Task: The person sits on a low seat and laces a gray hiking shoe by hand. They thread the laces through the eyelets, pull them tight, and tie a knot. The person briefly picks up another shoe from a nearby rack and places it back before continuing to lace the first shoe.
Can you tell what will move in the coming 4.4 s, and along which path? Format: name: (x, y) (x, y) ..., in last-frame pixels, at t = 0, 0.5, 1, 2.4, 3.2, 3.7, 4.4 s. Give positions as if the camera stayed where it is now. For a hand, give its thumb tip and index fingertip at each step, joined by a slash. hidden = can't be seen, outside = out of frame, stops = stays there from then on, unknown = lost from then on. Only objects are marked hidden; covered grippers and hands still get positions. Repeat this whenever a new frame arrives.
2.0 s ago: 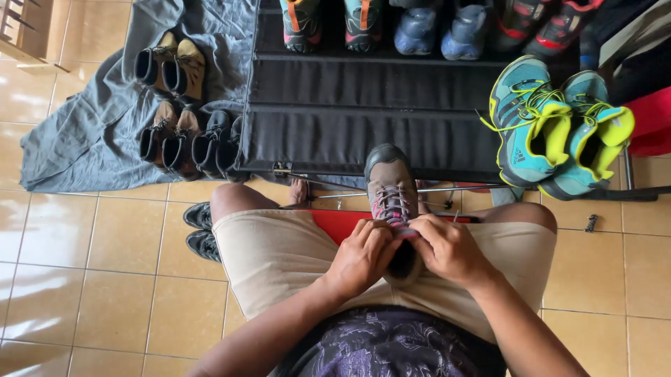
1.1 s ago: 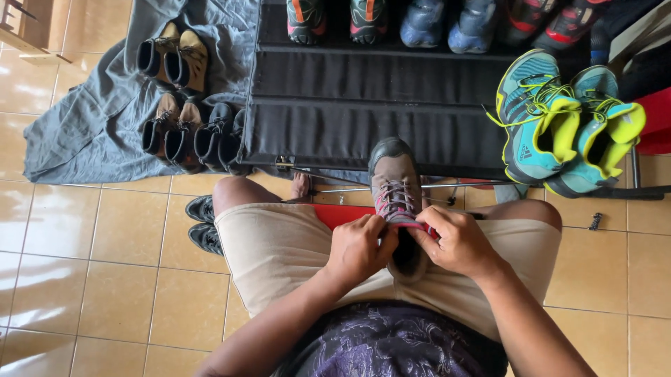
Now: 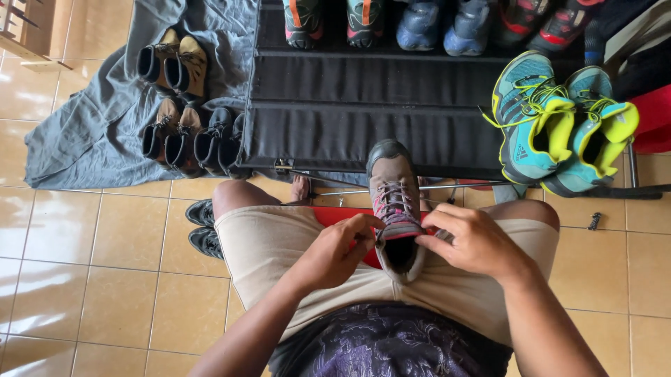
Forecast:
gray and pink laced hiking shoe: (396, 207) (398, 221) (394, 214) (395, 211) (397, 213) (385, 216) (388, 173)
left hand: (368, 244)/(379, 231) (423, 212)/(416, 212) (409, 184)/(403, 198) (400, 212)/(396, 221) (406, 219)/(400, 205) (417, 223)/(418, 220) (419, 218)/(417, 217)
right hand: (419, 238)/(422, 230) (400, 173)/(399, 171) (394, 222)/(396, 225) (404, 215)/(407, 221) (422, 211)/(428, 219) (387, 249)/(385, 253) (373, 238)/(354, 231)

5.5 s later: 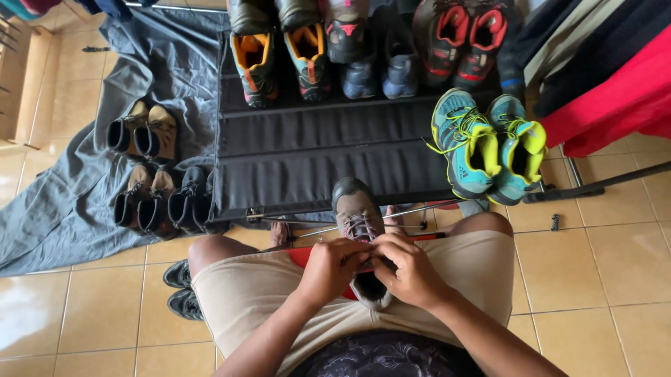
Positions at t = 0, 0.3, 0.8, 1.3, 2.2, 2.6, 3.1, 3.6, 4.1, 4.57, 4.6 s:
gray and pink laced hiking shoe: (361, 232) (362, 235) (362, 234) (364, 242) (333, 152) (332, 156) (332, 157) (319, 156) (338, 131) (433, 60) (433, 53)
navy blue shoe: (398, 57) (398, 57) (398, 57) (398, 57) (398, 57) (395, 46) (401, 55) (391, 148) (373, 137) (373, 162) (373, 162)
left hand: (367, 255)/(373, 247) (369, 261)/(373, 260) (369, 257)/(370, 262) (353, 253)/(345, 251) (335, 144)/(314, 143) (338, 160)/(315, 144) (335, 162)/(320, 145) (295, 159)/(299, 152) (332, 153)/(315, 127) (394, 197)/(373, 157) (394, 203)/(373, 163)
right hand: (369, 258)/(370, 258) (376, 255)/(374, 256) (377, 258)/(375, 257) (390, 261)/(395, 259) (340, 173)/(345, 149) (392, 78)/(406, 51) (407, 53)/(421, 57) (387, 188)/(403, 171) (349, 216)/(386, 151) (420, 98)/(469, 69) (421, 90)/(468, 60)

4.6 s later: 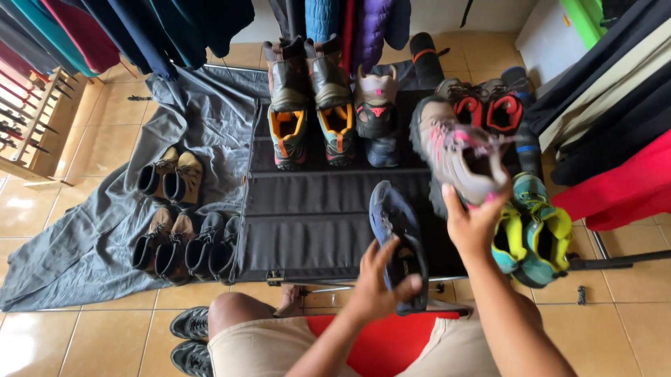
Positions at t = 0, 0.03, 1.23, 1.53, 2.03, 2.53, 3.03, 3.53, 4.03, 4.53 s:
gray and pink laced hiking shoe: (459, 153) (458, 146) (419, 127) stops
gray and pink unlaced hiking shoe: (376, 102) (376, 102) (376, 102) (376, 102) (378, 101) (400, 137) (385, 283) (385, 290) (383, 278) (385, 293)
navy blue shoe: (398, 243) (398, 242) (398, 239) (350, 217) (293, 210) (291, 215) stops
left hand: (419, 281)/(398, 236) (419, 287)/(398, 241) (424, 313)/(403, 277) (365, 275)/(348, 247) (288, 269)/(281, 239) (285, 269)/(272, 233) (401, 334)/(383, 304) (380, 310)/(377, 299) (376, 274)/(375, 260) (384, 328)/(393, 316)
right hand: (446, 185)/(495, 165) (447, 178)/(493, 156) (412, 259)/(415, 237) (399, 245)/(410, 218) (365, 109)/(387, 66) (401, 178)/(420, 169) (384, 358)/(401, 345) (407, 355)/(400, 339) (376, 302)/(380, 296) (410, 350)/(408, 354)

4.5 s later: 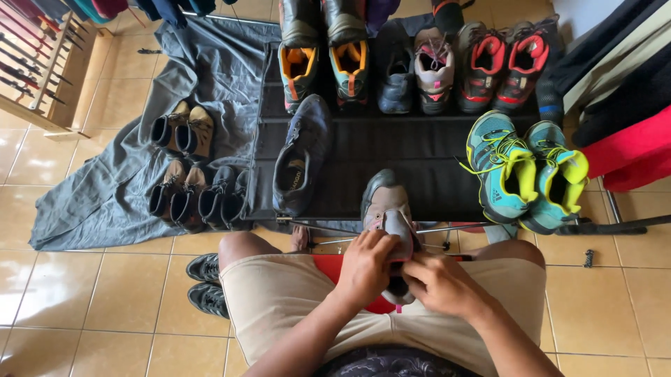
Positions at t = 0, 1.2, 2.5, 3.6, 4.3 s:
gray-purple shoelace: hidden (384, 224) (391, 224) (402, 225) (389, 223)
left hand: (387, 257)/(396, 245) (387, 232)/(385, 212) (399, 234)/(397, 228) (397, 234)/(400, 234) (389, 229)/(387, 225)
right hand: (412, 278)/(409, 281) (403, 238)/(403, 233) (401, 241)/(400, 236) (404, 236)/(407, 229) (396, 246)/(398, 234)

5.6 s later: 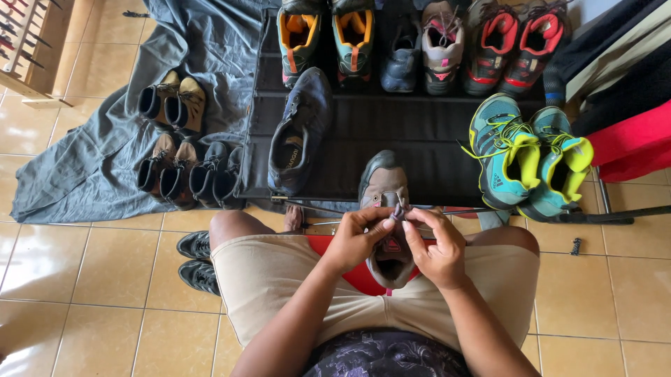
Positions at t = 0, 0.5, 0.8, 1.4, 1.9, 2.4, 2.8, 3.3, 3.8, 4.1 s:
right hand: (403, 222)/(409, 211) (400, 221)/(410, 209) (400, 222)/(406, 212) (410, 220)/(420, 225) (412, 220)/(427, 218) (408, 221)/(412, 212) (403, 219)/(405, 212) (416, 220)/(421, 218) (407, 219)/(402, 215) (404, 219)/(407, 218)

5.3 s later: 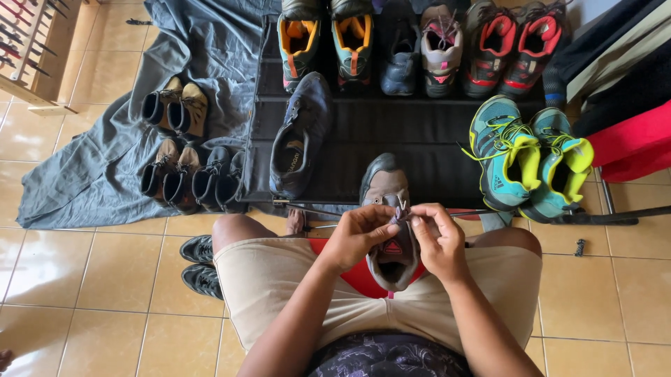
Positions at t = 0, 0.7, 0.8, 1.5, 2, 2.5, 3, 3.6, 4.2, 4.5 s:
left hand: (400, 231)/(399, 214) (402, 232)/(401, 211) (400, 228)/(404, 211) (383, 218)/(380, 207) (387, 218)/(384, 208) (386, 216)/(386, 210) (396, 231)/(392, 209) (400, 226)/(404, 216) (389, 220)/(391, 219) (378, 207)/(378, 218)
right hand: (417, 216)/(413, 212) (416, 218)/(412, 212) (413, 219)/(411, 209) (433, 206)/(430, 209) (416, 222)/(417, 203) (406, 226)/(407, 215) (414, 221)/(413, 213) (409, 226)/(410, 207) (407, 237)/(405, 235) (440, 220)/(438, 225)

